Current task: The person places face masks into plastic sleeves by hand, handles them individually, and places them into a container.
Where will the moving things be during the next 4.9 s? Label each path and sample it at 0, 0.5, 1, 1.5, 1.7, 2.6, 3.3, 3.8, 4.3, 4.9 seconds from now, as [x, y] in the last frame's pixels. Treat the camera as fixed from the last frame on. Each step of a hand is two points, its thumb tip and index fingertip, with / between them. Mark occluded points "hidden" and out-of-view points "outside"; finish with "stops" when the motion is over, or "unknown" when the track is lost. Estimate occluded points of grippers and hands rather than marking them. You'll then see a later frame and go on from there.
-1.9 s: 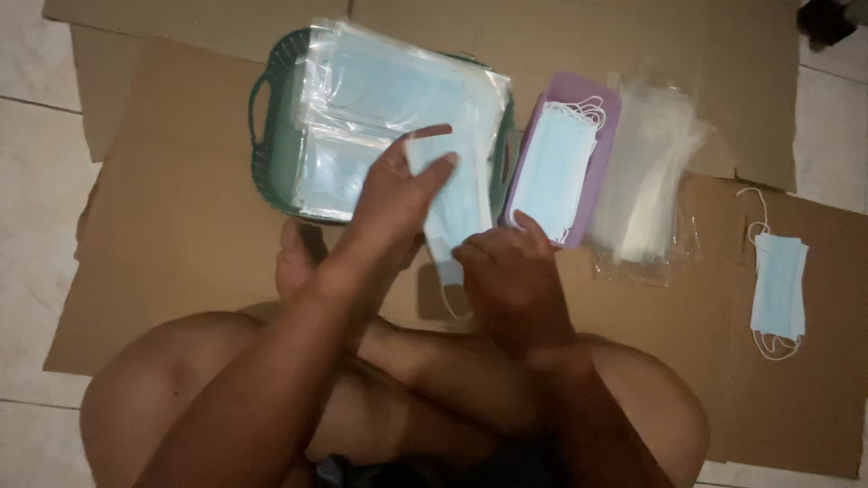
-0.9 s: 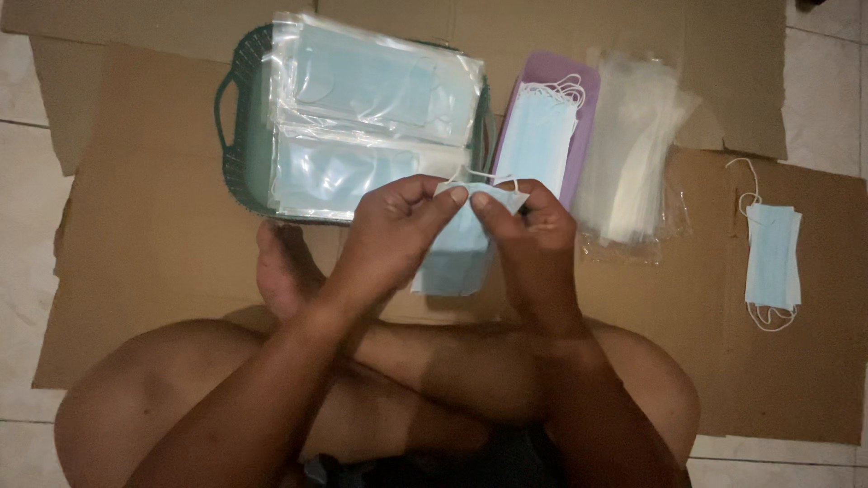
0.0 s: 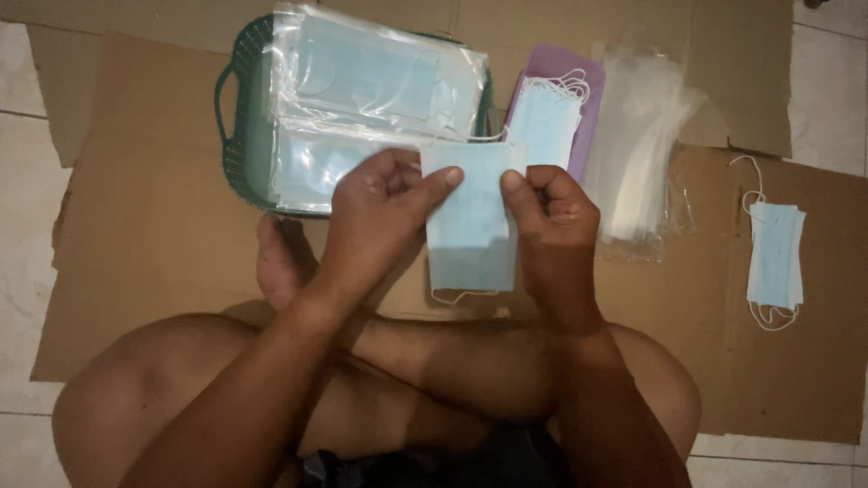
light blue face mask: [471, 217] [428, 200] [471, 236] [454, 248] [459, 246] [413, 191] [467, 157] [451, 229] [458, 234] [459, 207]
left hand: [451, 181]/[435, 162] [396, 134]/[394, 143] [463, 231]/[474, 205] [456, 199]/[459, 188] [450, 185]/[460, 186] [373, 116]/[372, 120] [445, 166]/[393, 121] [441, 171]/[466, 181] [455, 177]/[473, 181] [425, 152]/[435, 150]
right hand: [512, 175]/[508, 192] [498, 214]/[495, 216] [492, 213]/[485, 202] [477, 191]/[483, 190] [485, 176]/[482, 185] [476, 215]/[472, 229] [484, 194]/[483, 183] [473, 192]/[493, 166] [510, 171]/[487, 195] [506, 173]/[496, 193]

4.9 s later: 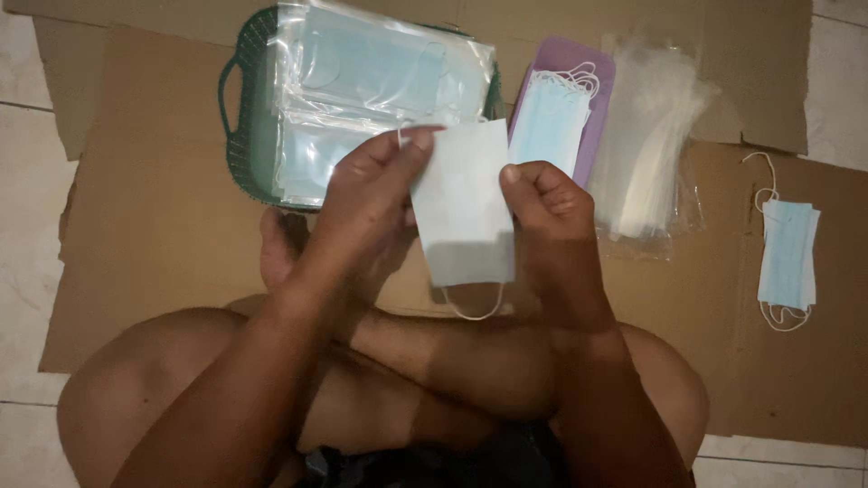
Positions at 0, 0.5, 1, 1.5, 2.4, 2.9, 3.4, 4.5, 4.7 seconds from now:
light blue face mask: [464, 202] [459, 218] [432, 177] [449, 157] [455, 225] [461, 211] [410, 176] [470, 158] [464, 162]
left hand: [430, 145]/[441, 144] [457, 177]/[453, 168] [389, 118]/[386, 116] [368, 95]/[361, 95] [478, 180]/[451, 196] [477, 179]/[457, 166] [388, 98]/[380, 110] [448, 150]/[422, 118] [455, 155]/[448, 142]
right hand: [512, 168]/[502, 188] [483, 189]/[482, 205] [507, 191]/[509, 188] [534, 173]/[543, 195] [509, 179]/[518, 189] [488, 187]/[496, 208] [464, 212]/[467, 195] [495, 187]/[490, 180] [427, 215]/[433, 191]

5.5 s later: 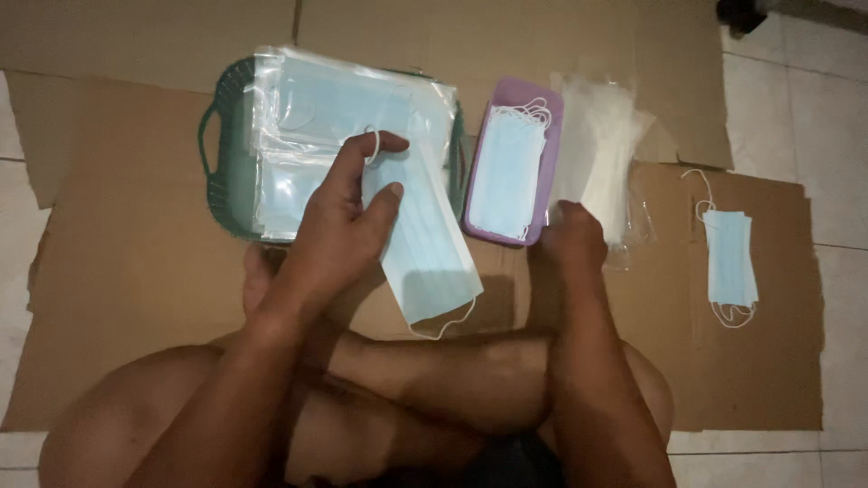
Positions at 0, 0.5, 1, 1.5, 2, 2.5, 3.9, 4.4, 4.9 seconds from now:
light blue face mask: [419, 230] [435, 249] [444, 252] [453, 245] [475, 212] [479, 215] [447, 254] [464, 247] [485, 249]
clear plastic sleeve: [594, 169] [588, 183] [444, 245] [443, 246] [440, 206] [422, 189] [405, 166] stops
left hand: [386, 194]/[398, 138] [394, 215]/[408, 225] [422, 216]/[434, 214] [420, 229]/[446, 219] [406, 196]/[379, 203] [390, 168]/[383, 167] [372, 156]/[371, 157] [391, 162]/[381, 160] [373, 154]/[368, 167]
right hand: [546, 228]/[563, 205] [612, 194]/[624, 162] [455, 220]/[458, 232] [456, 212]/[447, 206] [500, 191]/[491, 179] [499, 190]/[491, 185] [465, 218]/[460, 216] [483, 207]/[478, 210] [505, 216]/[504, 223]

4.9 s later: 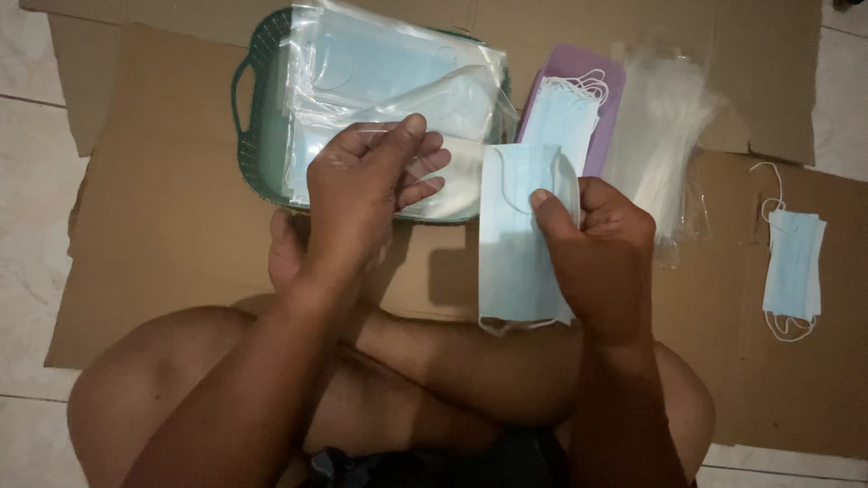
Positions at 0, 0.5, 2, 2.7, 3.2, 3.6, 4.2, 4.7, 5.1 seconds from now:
light blue face mask: [526, 233] [499, 232] [501, 245] [493, 230] [498, 244] [479, 247] [474, 249] [488, 257] [472, 224]
clear plastic sleeve: [454, 136] [464, 141] [473, 150] [473, 153] [480, 161] [470, 149] [468, 180] [464, 192] [450, 172]
left hand: [416, 118]/[409, 134] [439, 130]/[428, 131] [461, 189]/[446, 87] [463, 197]/[449, 100] [460, 208]/[460, 102] [456, 211]/[463, 114] [467, 184]/[481, 151] [478, 216]/[478, 161] [448, 205]/[436, 85]
right hand: [552, 198]/[550, 206] [520, 195]/[515, 200] [507, 212]/[491, 201] [503, 189]/[483, 184] [504, 194]/[483, 182] [482, 207]/[461, 188] [480, 209]/[462, 191] [467, 212]/[466, 215] [493, 218]/[485, 185]

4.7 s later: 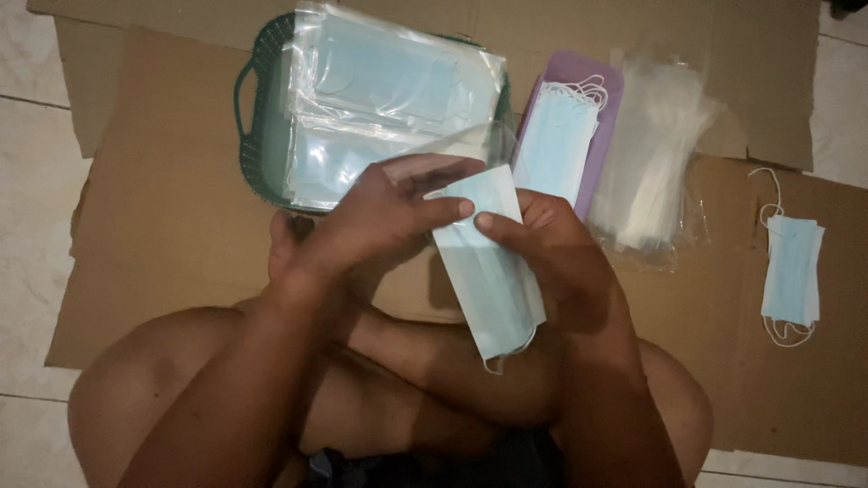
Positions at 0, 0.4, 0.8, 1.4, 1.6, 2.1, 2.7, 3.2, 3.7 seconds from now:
light blue face mask: [487, 260] [471, 228] [464, 225] [439, 215] [448, 200] [442, 175] [437, 138] [415, 117] [428, 130]
clear plastic sleeve: [464, 197] [450, 176] [450, 178] [424, 181] [434, 169] [433, 156] [431, 133] [416, 121] [425, 130]
left hand: [477, 219]/[477, 166] [447, 209]/[436, 90] [452, 218]/[444, 93] [372, 93]/[353, 33] [391, 112]/[365, 35] [415, 148]/[392, 35] [448, 169]/[438, 126] [430, 145]/[416, 112] [446, 151]/[437, 128]
right hand: [466, 216]/[466, 219] [492, 222]/[485, 190] [489, 209]/[488, 214] [478, 212]/[495, 227] [486, 199]/[502, 223] [491, 202]/[494, 213] [496, 201]/[498, 192] [486, 211]/[486, 204] [484, 205]/[491, 189]

